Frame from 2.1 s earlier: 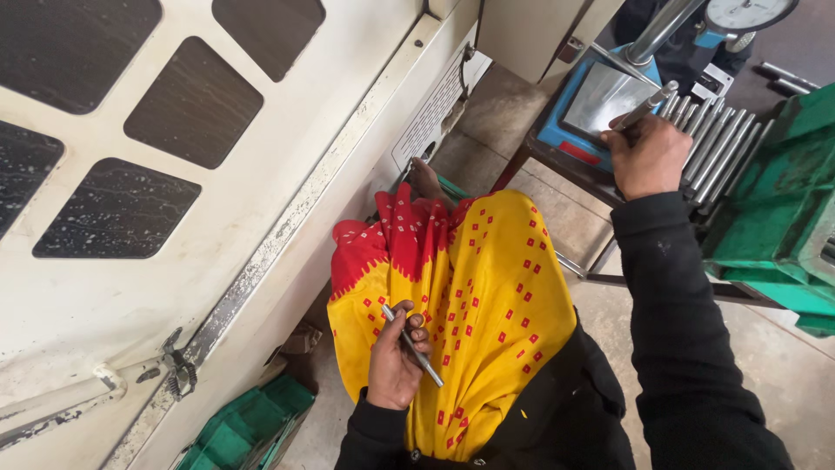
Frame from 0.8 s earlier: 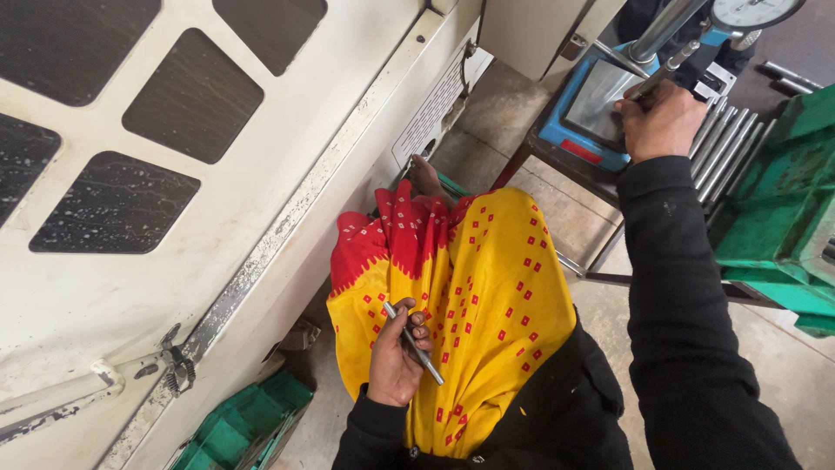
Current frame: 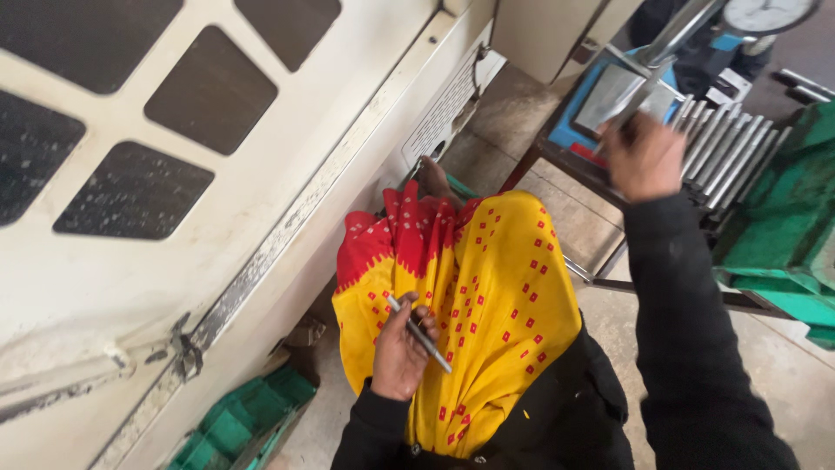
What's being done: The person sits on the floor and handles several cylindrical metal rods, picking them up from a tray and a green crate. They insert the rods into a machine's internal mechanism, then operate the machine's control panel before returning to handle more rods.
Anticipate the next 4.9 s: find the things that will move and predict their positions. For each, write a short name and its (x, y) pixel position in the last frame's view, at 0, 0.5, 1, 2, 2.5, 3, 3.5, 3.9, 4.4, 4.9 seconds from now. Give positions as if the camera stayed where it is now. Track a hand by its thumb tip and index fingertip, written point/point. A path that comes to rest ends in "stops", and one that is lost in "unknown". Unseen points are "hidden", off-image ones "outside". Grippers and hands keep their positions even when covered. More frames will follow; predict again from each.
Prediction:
steel rod: (637, 101) (404, 301) (438, 322) (415, 337) stops
steel rod: (419, 333) (417, 296) (491, 258) (667, 119) (683, 106) (687, 93) (686, 88) (685, 89) (661, 126) (691, 90)
left hand: (403, 301)/(414, 296) (404, 287)/(412, 269) (426, 295)/(438, 278) (403, 311)/(413, 303) (403, 312)/(414, 305) stops
right hand: (610, 124)/(616, 131) (442, 322)/(448, 308) (499, 262)/(493, 246) (630, 147)/(643, 145) (642, 132)/(654, 130) (647, 125)/(658, 119) (649, 120)/(657, 116) (647, 119)/(653, 118) (627, 148)/(636, 146) (650, 123)/(656, 115)

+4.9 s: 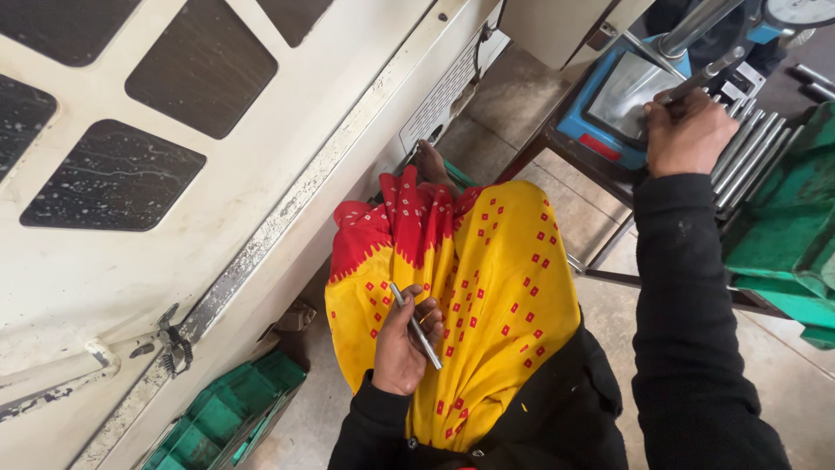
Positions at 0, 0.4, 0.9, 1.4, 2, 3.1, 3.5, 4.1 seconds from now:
steel rod: (699, 77) (696, 71) (698, 67) (696, 64) (675, 97) (691, 73) (689, 73) (686, 97)
right hand: (655, 110)/(663, 102) (654, 105)/(658, 99) (656, 102)/(659, 95) (651, 101)/(660, 87) (636, 127)/(648, 122) (652, 103)/(659, 95) (652, 103)/(658, 95) (647, 127)/(655, 127)

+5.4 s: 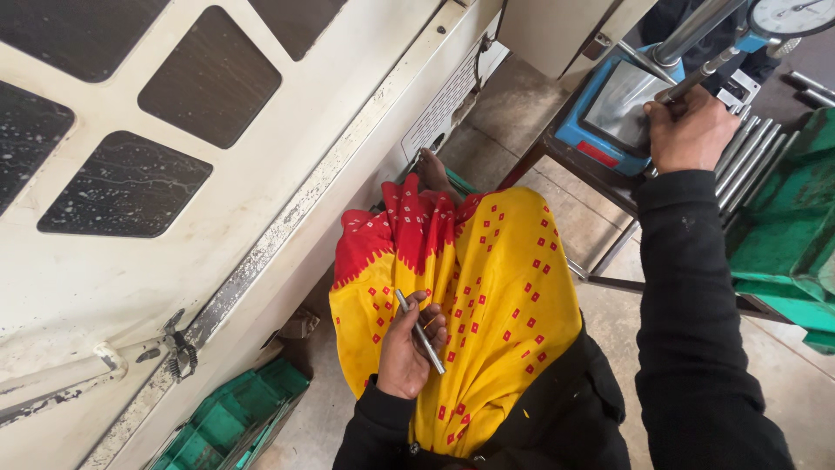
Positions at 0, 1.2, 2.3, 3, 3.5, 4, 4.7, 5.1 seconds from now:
steel rod: (419, 332) (422, 326) (424, 306) (441, 323) (450, 324) (586, 285) (646, 252) (613, 252)
steel rod: (694, 77) (693, 102) (449, 293) (458, 311) (461, 320) (599, 288) (659, 258) (628, 256)
square metal gauge with keyhole slot: hidden hidden hidden hidden hidden hidden outside (587, 19)
left hand: (408, 304)/(421, 296) (413, 301)/(423, 291) (428, 287)/(437, 260) (457, 319)/(468, 292) (460, 319)/(472, 308) (560, 293)/(618, 305) outside (562, 26)/outside
right hand: (654, 110)/(663, 104) (668, 111)/(674, 109) (453, 306)/(450, 284) (464, 317)/(457, 297) (476, 316)/(473, 288) (623, 250)/(592, 250) (659, 240)/(644, 238) (608, 239)/(601, 237)

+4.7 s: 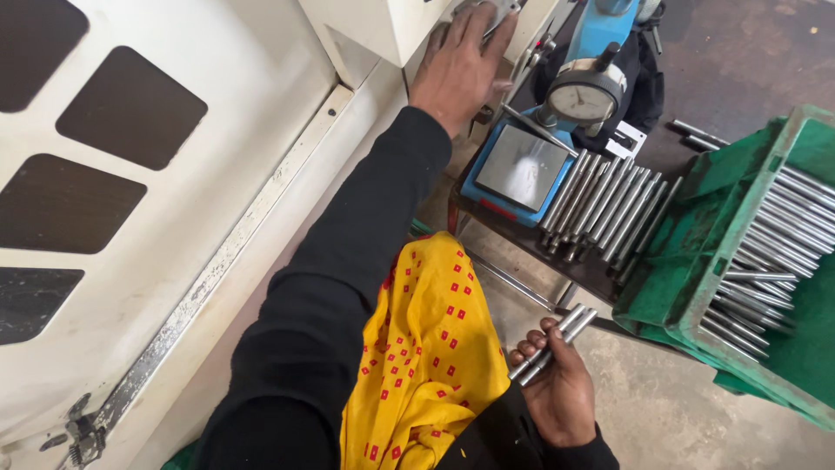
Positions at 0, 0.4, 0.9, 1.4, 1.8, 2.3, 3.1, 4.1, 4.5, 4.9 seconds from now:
steel rod: (547, 342) (514, 345) (422, 344) (345, 407) (337, 405) (326, 400) (318, 399) (327, 404) (334, 411) (360, 388)
steel rod: (558, 347) (527, 349) (434, 342) (361, 398) (362, 385) (348, 384) (323, 390) (337, 399) (354, 395) (371, 391)
square metal gauge with keyhole slot: (493, 13) (468, 141) (406, 350) (388, 373) (393, 378) (392, 374) (387, 382) (370, 380) (389, 390) (368, 381)
left hand: (494, 69)/(506, 15) (442, 151)/(440, 129) (346, 371)/(355, 358) (318, 374)/(339, 377) (322, 379)/(343, 382) (321, 377)/(344, 381) (318, 381)/(339, 385) (292, 387)/(319, 386) (308, 390)/(335, 394) (313, 376)/(337, 376)
right hand: (557, 330)/(544, 328) (508, 332)/(503, 330) (403, 363)/(402, 350) (364, 415)/(353, 392) (352, 412)/(352, 394) (338, 409)/(344, 396) (331, 410)/(313, 375) (332, 416)/(321, 420) (341, 430)/(342, 423) (368, 409)/(352, 388)

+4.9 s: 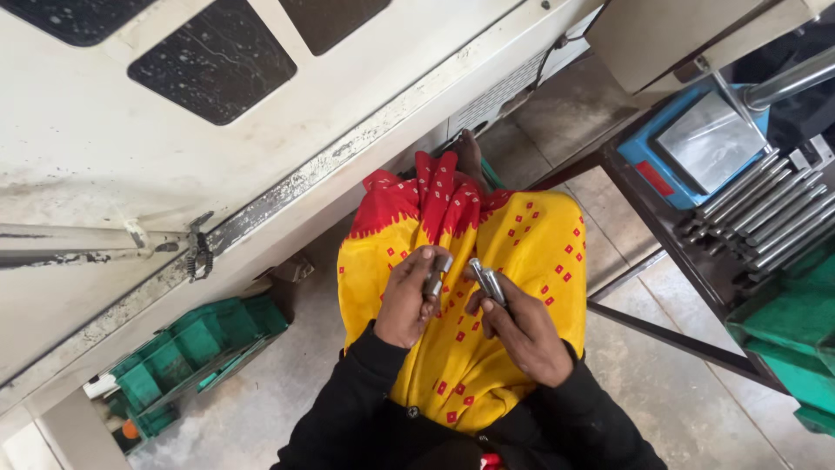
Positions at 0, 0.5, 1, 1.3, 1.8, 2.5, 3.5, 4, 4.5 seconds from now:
steel rod: (483, 281) (451, 284) (491, 309) (460, 285) (451, 291) (542, 285) outside (733, 180) (571, 244)
steel rod: (494, 287) (496, 281) (499, 312) (468, 281) (483, 273) (556, 268) outside (749, 173) (587, 234)
square metal gauge with keyhole slot: (437, 274) (449, 285) (434, 274) (442, 286) (455, 296) (491, 297) (754, 184) stops
flat notched metal snap gauge: outside outside outside outside outside outside outside (653, 202) (517, 239)
left hand: (426, 251)/(447, 259) (442, 260)/(463, 273) (426, 256)/(444, 263) (436, 264)/(452, 277) (448, 270)/(465, 284) (521, 276)/(531, 269) (496, 264)/(506, 255) (495, 265)/(503, 258) (512, 253)/(523, 241)
right hand: (489, 303)/(471, 277) (475, 303)/(473, 287) (471, 306)/(480, 290) (461, 313)/(457, 266) (461, 309)/(465, 277) (527, 291)/(532, 280) (830, 144)/outside outside (554, 249)/(548, 242)

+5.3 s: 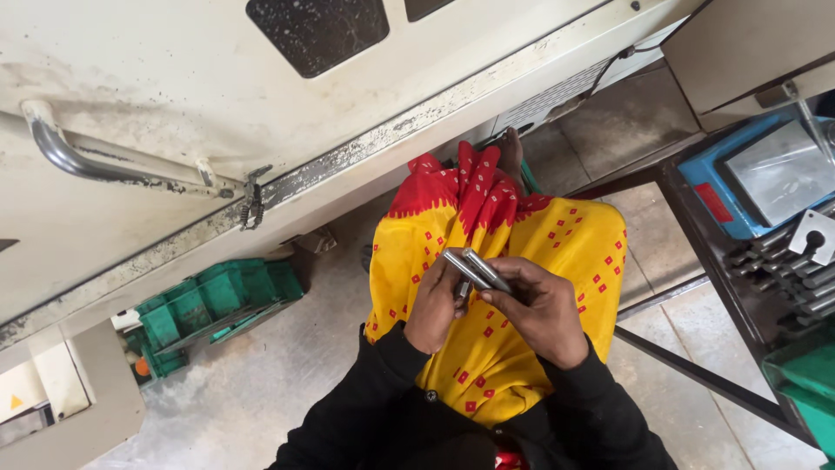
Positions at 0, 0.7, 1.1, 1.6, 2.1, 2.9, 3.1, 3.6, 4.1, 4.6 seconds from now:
steel rod: (468, 270) (466, 283) (465, 289) (458, 284) (465, 283) (490, 288) (491, 292) (486, 275) (487, 270) (470, 271)
steel rod: (487, 270) (498, 277) (496, 281) (504, 276) (510, 301) (457, 289) (472, 298) (456, 283) (463, 275) (442, 277)
flat notched metal snap gauge: (463, 287) (468, 292) (467, 293) (461, 291) (468, 295) (469, 301) (476, 289) (469, 304) (456, 289) (464, 291)
left hand: (453, 263)/(472, 259) (460, 266)/(479, 275) (458, 269)/(477, 272) (454, 267)/(476, 274) (454, 265)/(480, 272) (455, 266)/(479, 275) (457, 263)/(479, 277) (468, 277)/(472, 265) (437, 253)/(460, 259) (438, 253)/(461, 267)
right hand: (487, 296)/(488, 263) (489, 301)/(488, 278) (489, 302)/(489, 283) (484, 299)/(484, 289) (480, 305)/(495, 289) (477, 306)/(477, 293) (466, 316)/(479, 304) (483, 306)/(473, 277) (484, 294)/(479, 274) (465, 292)/(468, 275)

